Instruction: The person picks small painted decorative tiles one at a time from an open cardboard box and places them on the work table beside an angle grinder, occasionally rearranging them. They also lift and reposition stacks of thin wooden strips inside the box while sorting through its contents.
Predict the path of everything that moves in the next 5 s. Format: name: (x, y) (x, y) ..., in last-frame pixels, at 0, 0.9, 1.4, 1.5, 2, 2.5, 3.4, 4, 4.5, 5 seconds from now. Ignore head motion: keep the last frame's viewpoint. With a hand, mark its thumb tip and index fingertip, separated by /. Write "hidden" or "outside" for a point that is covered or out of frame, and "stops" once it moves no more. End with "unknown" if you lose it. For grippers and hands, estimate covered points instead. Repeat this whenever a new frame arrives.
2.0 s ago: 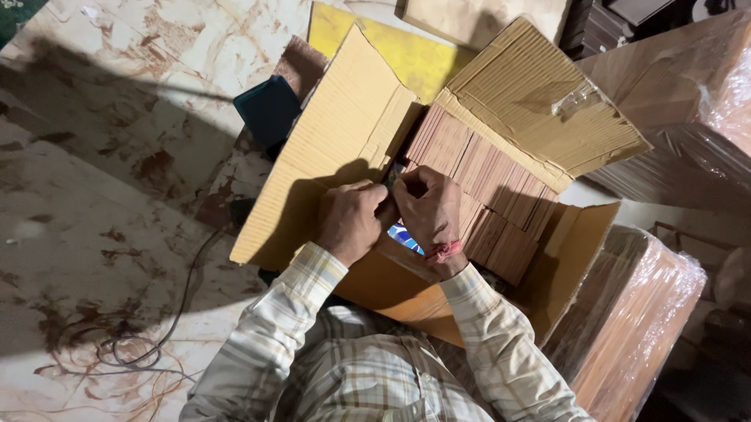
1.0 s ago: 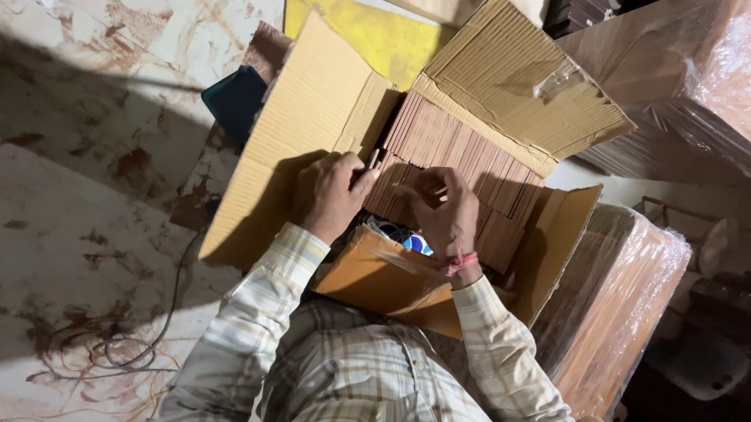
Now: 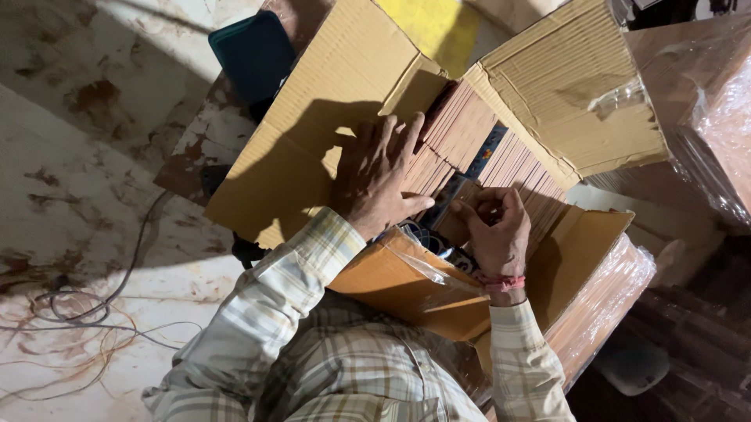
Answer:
row of terracotta-edged tiles: (455, 202) (491, 198) (445, 194) (446, 191) (449, 193) (448, 189) (457, 184) (556, 210) (648, 247) (603, 268)
left hand: (428, 207)/(416, 114) (402, 206)/(402, 108) (421, 204)/(399, 118) (421, 207)/(398, 119) (418, 219)/(403, 118) (423, 226)/(407, 122) (412, 228)/(412, 128) (380, 216)/(393, 188) (381, 182)/(392, 169) (367, 207)/(357, 163)
right hand: (453, 205)/(477, 202) (416, 189)/(469, 193) (444, 201)/(485, 205) (445, 201)/(486, 207) (440, 201)/(484, 205) (433, 201)/(484, 205) (422, 197)/(484, 194) (416, 195)/(423, 182) (369, 181)/(365, 172) (387, 156)/(385, 160)

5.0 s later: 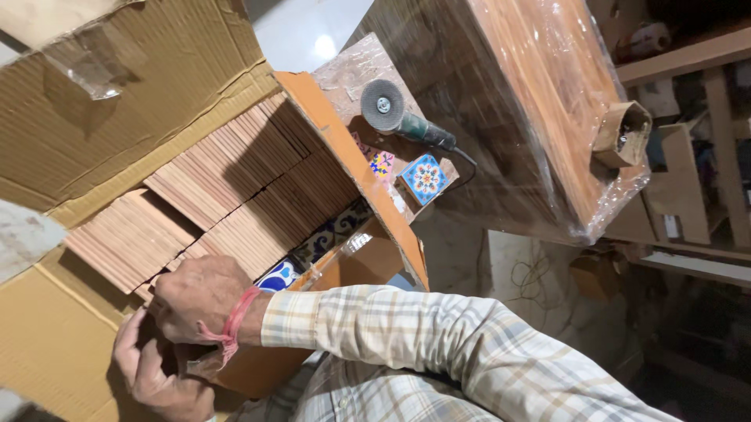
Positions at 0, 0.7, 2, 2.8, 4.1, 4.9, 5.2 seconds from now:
red tile with round yellow flower: hidden (284, 267) (249, 319) (351, 263) (431, 180) stops
left hand: (209, 335)/(170, 323) (203, 312)/(154, 307) (305, 194)/(261, 164) (383, 284)/(289, 211) (121, 349)/(101, 340) (100, 377)/(78, 373) (128, 363)/(110, 356)
right hand: (152, 316)/(171, 301) (329, 234)/(328, 244) (340, 316)/(310, 290) (365, 225)/(360, 233) (434, 184)/(430, 180) (467, 179)/(461, 181) (496, 139)/(470, 159)

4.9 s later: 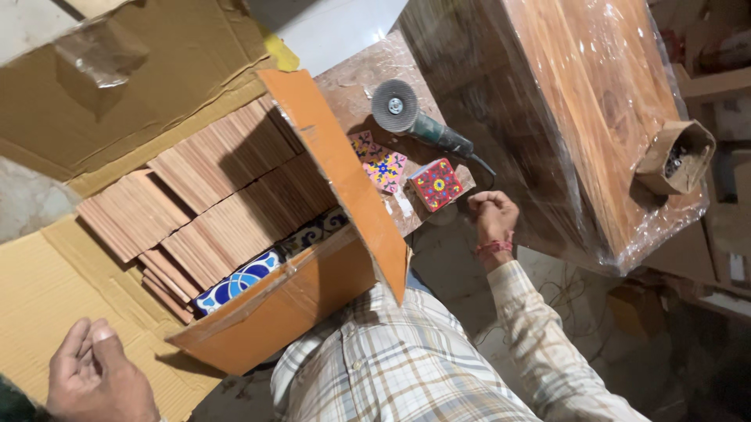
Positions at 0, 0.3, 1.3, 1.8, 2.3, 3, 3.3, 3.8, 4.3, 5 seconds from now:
row of terracotta-edged tiles: (241, 232) (241, 232) (279, 198) (244, 217) (240, 226) (237, 219) (232, 224) (231, 220) (230, 222) (266, 204)
left hand: (103, 332)/(87, 325) (124, 324)/(111, 315) (230, 267)/(182, 251) (237, 259)/(168, 243) (219, 268)/(162, 250) (241, 260)/(173, 244) (231, 267)/(163, 244) (237, 264)/(188, 244) (231, 259)/(168, 244) (225, 264)/(206, 270)
right hand: (481, 190)/(475, 191) (501, 152)/(472, 170) (232, 246)/(245, 221) (244, 239)/(258, 217) (241, 243)/(256, 219) (228, 242)/(256, 210) (231, 241)/(259, 209) (227, 242)/(257, 210) (229, 239)/(261, 204) (223, 244)/(256, 210)

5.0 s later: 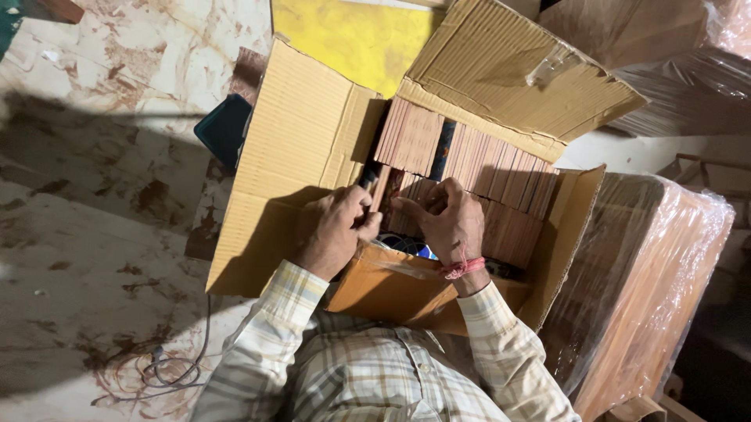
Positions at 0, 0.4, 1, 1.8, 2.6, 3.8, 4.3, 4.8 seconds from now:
red tiles with yellow cross pattern: (379, 191) (374, 189) (388, 188) (465, 247) (429, 236) (535, 362) (529, 332) (516, 316)
row of terracotta-edged tiles: (469, 217) (480, 222) stops
left hand: (378, 215)/(363, 206) (376, 216)/(356, 218) (393, 213)/(367, 226) (458, 302)/(486, 195) (428, 280)/(446, 189) (516, 403)/(596, 339) (525, 386)/(567, 344) (464, 344)/(479, 302)
right hand: (394, 203)/(434, 205) (391, 204)/(431, 206) (416, 198)/(414, 184) (520, 238)/(453, 214) (462, 259)/(458, 238) (556, 383)/(547, 341) (546, 342)/(541, 328) (530, 318)/(532, 302)

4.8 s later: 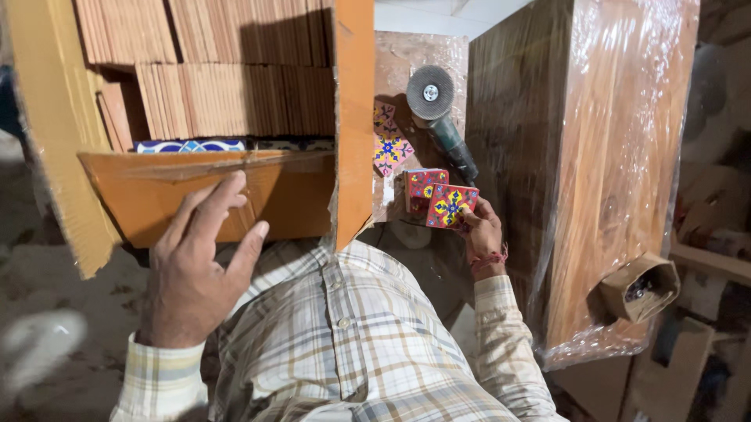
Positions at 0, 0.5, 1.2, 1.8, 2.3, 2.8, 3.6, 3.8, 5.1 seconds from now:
red tiles with yellow cross pattern: (452, 207) (430, 187) (428, 183) (393, 188) (375, 184) (374, 183) (379, 186) stops
left hand: (261, 229)/(236, 172) (257, 200)/(233, 160) (257, 195)/(237, 159) (244, 194)/(228, 167) (231, 187)/(215, 170) (230, 182)/(215, 171) (236, 176)/(226, 171) (238, 175)/(228, 174) (238, 171)/(233, 171)
right hand: (464, 203)/(464, 187) (445, 180)/(443, 166) (412, 193)/(457, 168) (373, 212)/(409, 190) (340, 197)/(389, 189) (344, 198)/(396, 178) (410, 197)/(456, 178) (418, 198)/(465, 181) (417, 200)/(453, 178)

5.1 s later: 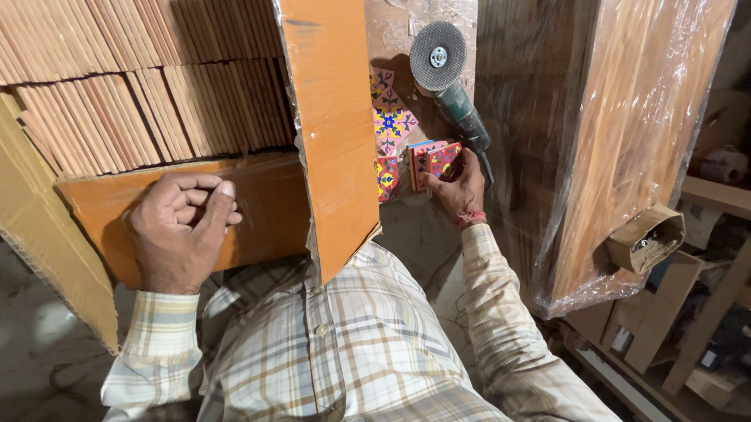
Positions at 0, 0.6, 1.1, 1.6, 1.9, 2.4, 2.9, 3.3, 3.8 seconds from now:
right hand: (422, 173)/(459, 143) (414, 173)/(461, 142) (416, 171)/(457, 142) (413, 171)/(458, 144) (413, 171)/(458, 141) (408, 170)/(457, 143) stops

